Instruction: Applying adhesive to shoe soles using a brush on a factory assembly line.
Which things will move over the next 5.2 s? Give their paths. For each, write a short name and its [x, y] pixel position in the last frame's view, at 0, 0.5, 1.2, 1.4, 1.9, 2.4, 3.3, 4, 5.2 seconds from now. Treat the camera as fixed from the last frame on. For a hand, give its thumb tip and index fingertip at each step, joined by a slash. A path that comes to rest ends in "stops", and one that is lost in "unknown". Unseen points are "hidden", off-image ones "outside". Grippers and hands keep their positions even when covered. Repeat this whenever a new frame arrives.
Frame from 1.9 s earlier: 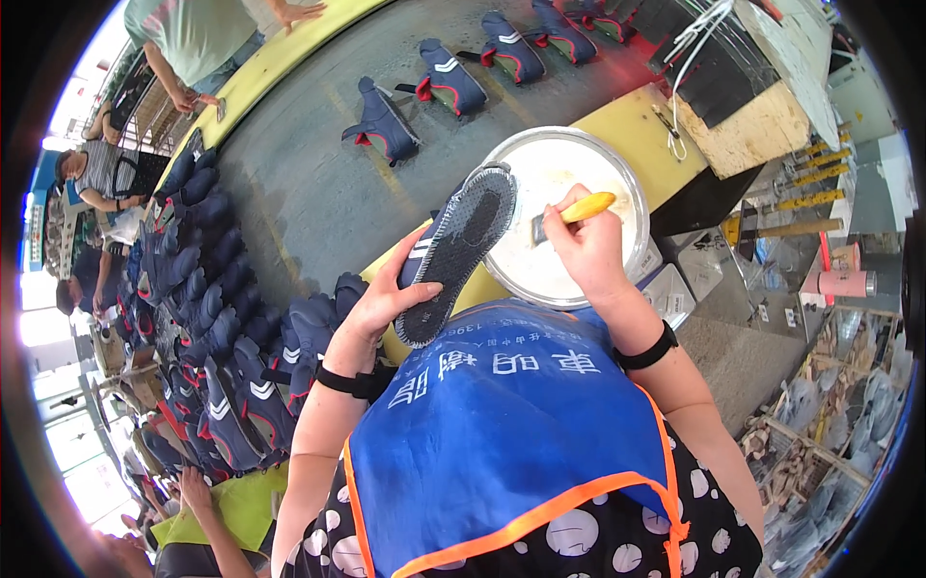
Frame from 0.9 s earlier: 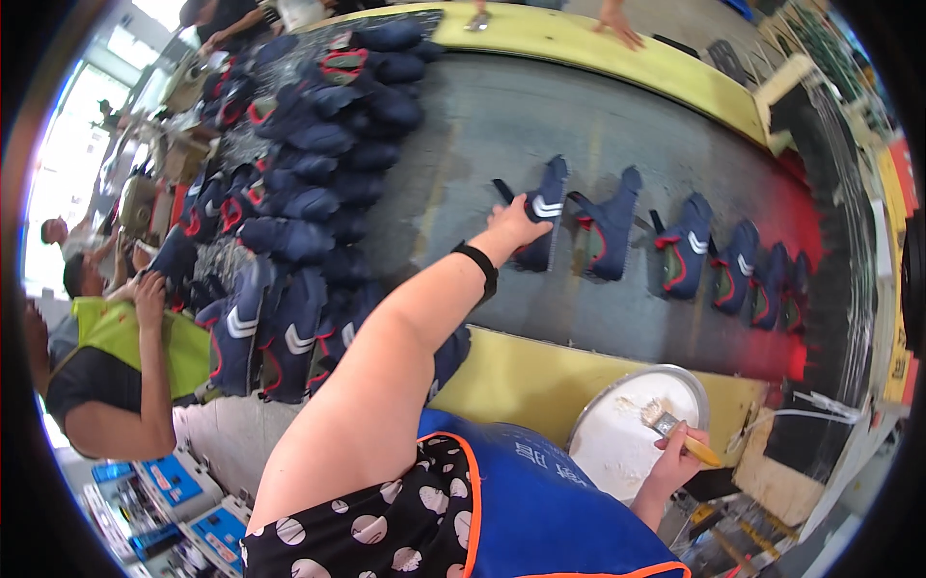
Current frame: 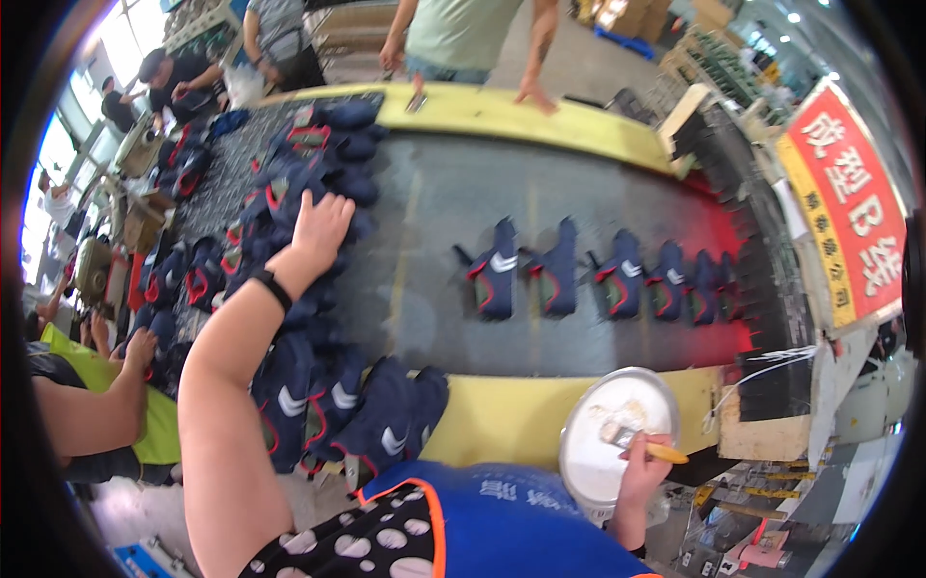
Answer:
yellow-handled glue brush: [642, 444] [656, 453] [654, 452] [651, 473] [634, 477] [651, 463] [644, 462] [684, 436] [669, 462]
navy shoe upper with red trim: [307, 199] [507, 393] [536, 447] [545, 459] [540, 465] [545, 466] [570, 435] [576, 464] [576, 436]
left hand: [333, 234]/[346, 206] [513, 354]/[517, 347] [565, 400]/[570, 419] [578, 429]/[580, 445] [576, 437]/[573, 457] [583, 436]/[578, 449] [600, 383]/[601, 401] [596, 452]/[592, 431] [556, 467]/[577, 416]
right hand: [641, 436]/[644, 441] [648, 448]/[651, 448] [646, 447]/[652, 449] [642, 467]/[651, 463] [627, 472]/[633, 468] [640, 457]/[645, 457] [636, 450]/[637, 459] [679, 425]/[680, 434] [650, 464]/[644, 436]

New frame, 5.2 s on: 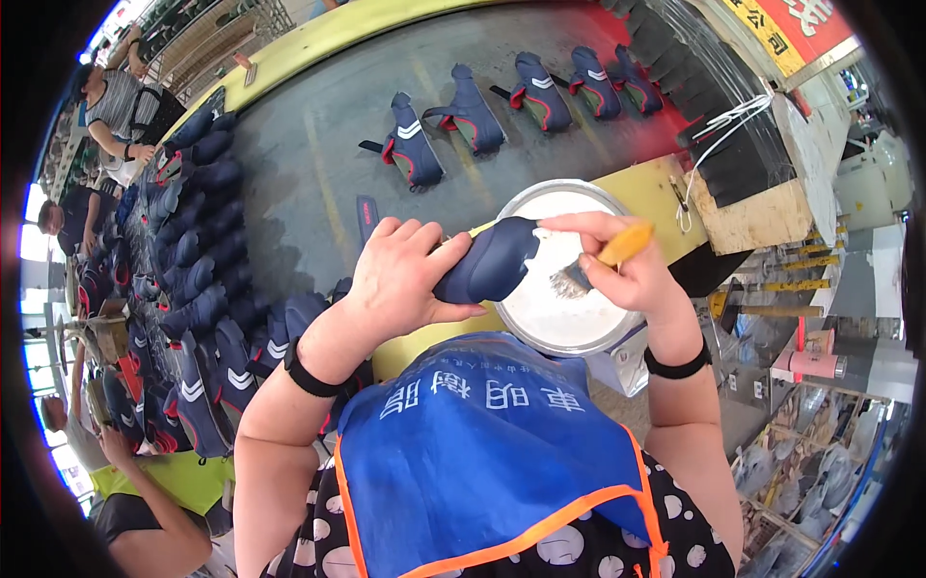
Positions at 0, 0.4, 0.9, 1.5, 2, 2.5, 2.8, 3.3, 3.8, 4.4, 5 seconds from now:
yellow-handled glue brush: [605, 256] [578, 268] [505, 286] [657, 240] [646, 205] [630, 218] [637, 213] [659, 268] [590, 265] [601, 269] [590, 291]
navy shoe upper with red trim: [470, 266] [441, 233] [428, 245] [346, 170] [367, 157] stops
navy shoe upper with red trim: hidden hidden hidden hidden [170, 199] [162, 205] [169, 177] [401, 291] [396, 285] [424, 311] [478, 332]
left hand: [474, 313]/[464, 243] [449, 236]/[431, 196] [377, 180]/[436, 186] [364, 154]/[336, 156] [212, 170]/[185, 151] [179, 208]/[167, 197] [175, 166]/[164, 171] [417, 237]/[389, 237] [417, 318]/[361, 276] [395, 329]/[413, 279] [442, 331]/[469, 306]
right hand: [585, 267]/[543, 230] [569, 277]/[523, 234] [509, 282]/[452, 253] [657, 232]/[662, 208] [641, 192]/[640, 186] [632, 211]/[631, 220] [644, 206]/[641, 204] [663, 259]/[658, 241] [579, 258]/[582, 258] [586, 267]/[591, 260] [569, 296]/[572, 287]

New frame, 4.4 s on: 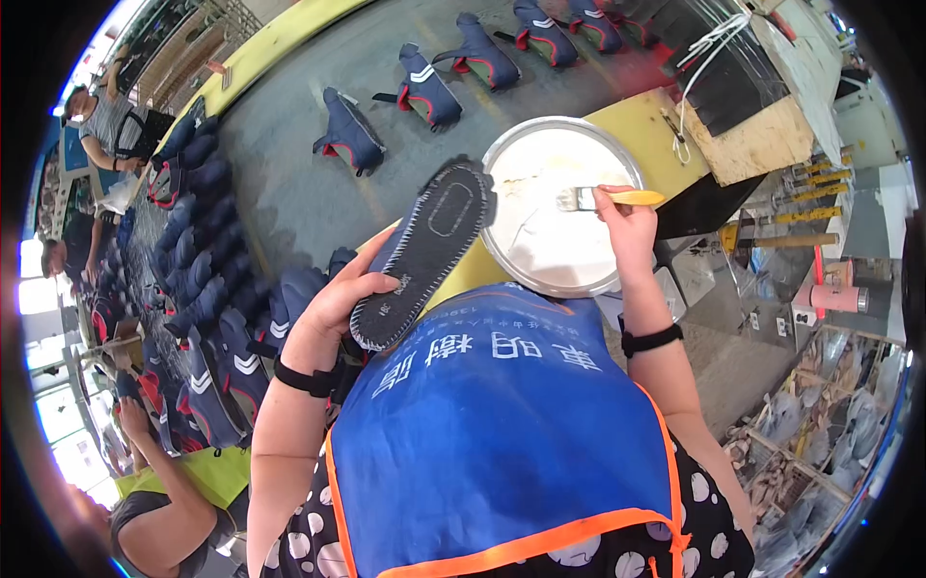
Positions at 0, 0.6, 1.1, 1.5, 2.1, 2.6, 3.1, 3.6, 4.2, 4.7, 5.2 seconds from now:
yellow-handled glue brush: [608, 198] [596, 214] [607, 212] [606, 202] [610, 178] [574, 236] [588, 212] [661, 214] [583, 166] [549, 142] [576, 185]
navy shoe upper with red trim: [422, 256] [476, 268] [467, 269] [464, 262] [477, 242] [466, 225] [420, 204] [322, 159] [326, 145] stops
navy shoe upper with white chevrons: [299, 301] [299, 301] [299, 301] [299, 301] [299, 301] [299, 301] [299, 301] [299, 301] [299, 301] [305, 327] [292, 316]
left hand: [395, 280]/[410, 229] [442, 272]/[472, 248] [428, 284]/[464, 250] [427, 288]/[452, 230] [442, 279]/[459, 205] [439, 263]/[442, 202] [401, 221]/[414, 200] [331, 159]/[297, 164] [413, 220]/[404, 193] [344, 348]/[282, 336] [316, 348]/[267, 323]
right hand: [591, 198]/[595, 190] [574, 222]/[576, 212] [584, 206]/[592, 208] [579, 191]/[589, 202] [587, 171]/[598, 182] [552, 229]/[562, 236] [563, 205]/[572, 212] [646, 198]/[652, 212] [571, 152]/[574, 163] [542, 128]/[547, 137] [562, 183]/[569, 184]

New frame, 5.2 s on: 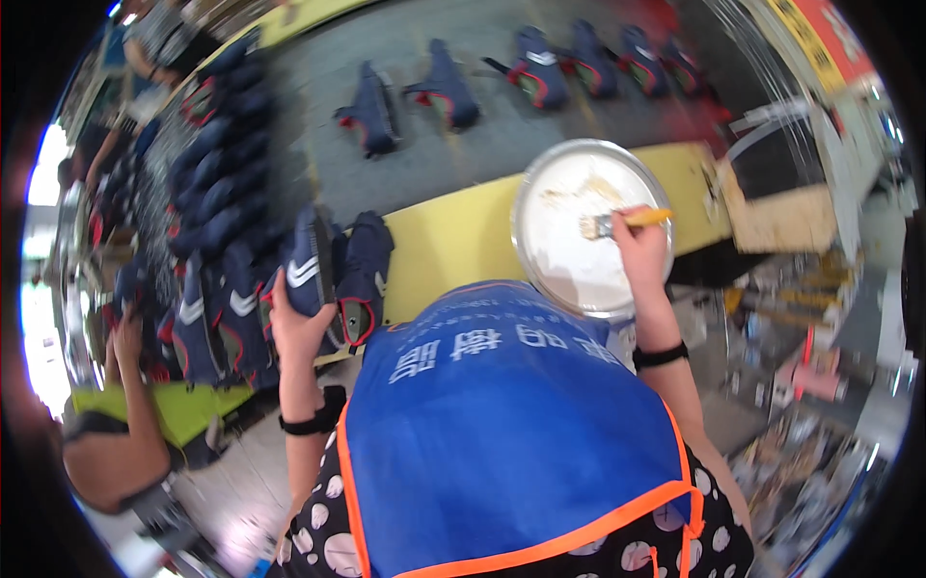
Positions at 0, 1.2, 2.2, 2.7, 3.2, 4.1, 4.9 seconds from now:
yellow-handled glue brush: [625, 221] [640, 240] [640, 238] [638, 230] [626, 236] [634, 226] [627, 206]
navy shoe upper with white chevrons: [308, 267] [500, 263] [499, 254] [511, 246] [507, 251] [356, 145] [359, 130]
left hand: [325, 307]/[280, 267] [464, 277]/[490, 246] [447, 291]/[484, 236] [469, 290]/[494, 212] [456, 285]/[485, 219] [360, 139]/[343, 145] [238, 114]/[210, 113]
right hand: [613, 215]/[618, 218] [620, 237]/[628, 229] [624, 222]/[629, 234] [626, 217]/[633, 230] [616, 221]/[623, 233] [624, 216]/[627, 223] [623, 193]/[626, 204]

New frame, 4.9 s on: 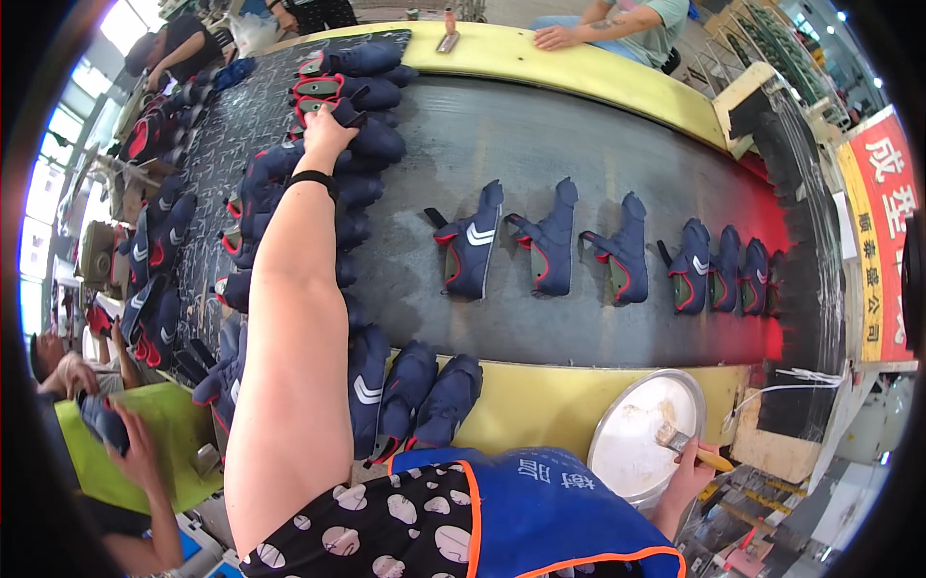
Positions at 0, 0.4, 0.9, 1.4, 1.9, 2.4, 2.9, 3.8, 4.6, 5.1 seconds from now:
yellow-handled glue brush: [692, 449] [693, 459] [665, 467] [637, 437] [674, 460] [651, 491] [672, 478] [651, 492] stops
navy shoe upper with red trim: [354, 133] [414, 154] [536, 400] [534, 397] [575, 458] [592, 484] [593, 491] [606, 470] [606, 459] [612, 457]
left hand: [354, 131]/[321, 105] [396, 132]/[383, 131] [515, 357]/[516, 361] [506, 416]/[512, 355] [546, 461]/[557, 414] [573, 481]/[580, 447] [567, 488]/[580, 456] [568, 474]/[593, 419] [566, 468]/[588, 406] [553, 461]/[601, 409]
right hand: [695, 439]/[692, 447] [694, 447]/[692, 456] [661, 457]/[662, 461] [625, 437]/[633, 435] [668, 455]/[673, 457] [640, 490]/[648, 487] [665, 471]/[670, 474] [648, 483]/[646, 488] [649, 484]/[645, 490] [646, 485]/[667, 473]

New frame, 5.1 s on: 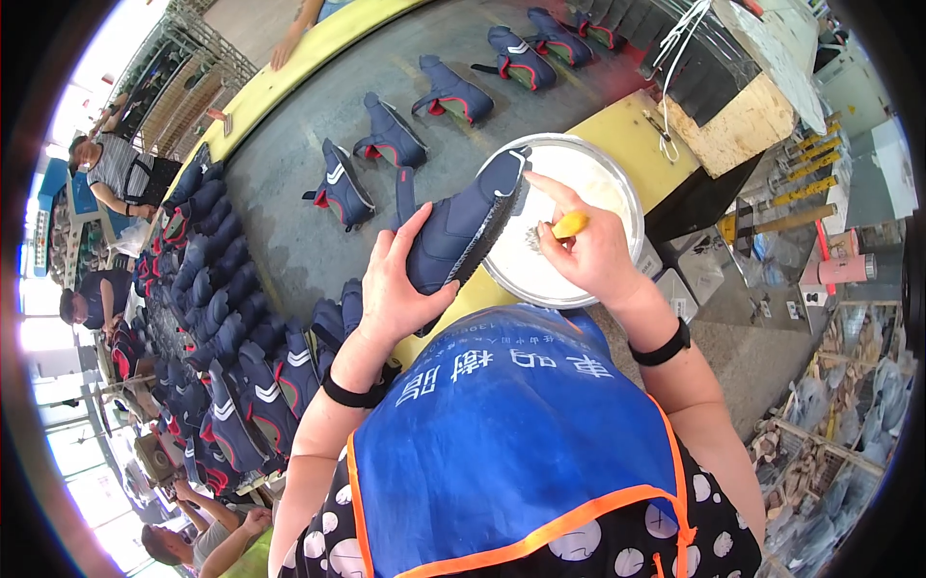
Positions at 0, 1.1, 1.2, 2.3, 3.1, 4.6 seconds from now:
yellow-handled glue brush: [558, 230] [558, 247] [555, 252] [550, 237] [450, 267] [539, 123]
navy shoe upper with red trim: [463, 231] [442, 235] [437, 233] [423, 222] [393, 213] [279, 226]
left hand: [445, 286]/[424, 208] [425, 292]/[394, 216] [427, 289]/[390, 213] [420, 281]/[386, 213] [390, 252]/[382, 212] [241, 392]/[192, 393]
right hand: [543, 230]/[532, 196] [551, 259]/[502, 218] [550, 262]/[499, 222] [547, 232]/[496, 187] [459, 265]/[401, 240] [533, 113]/[531, 112]

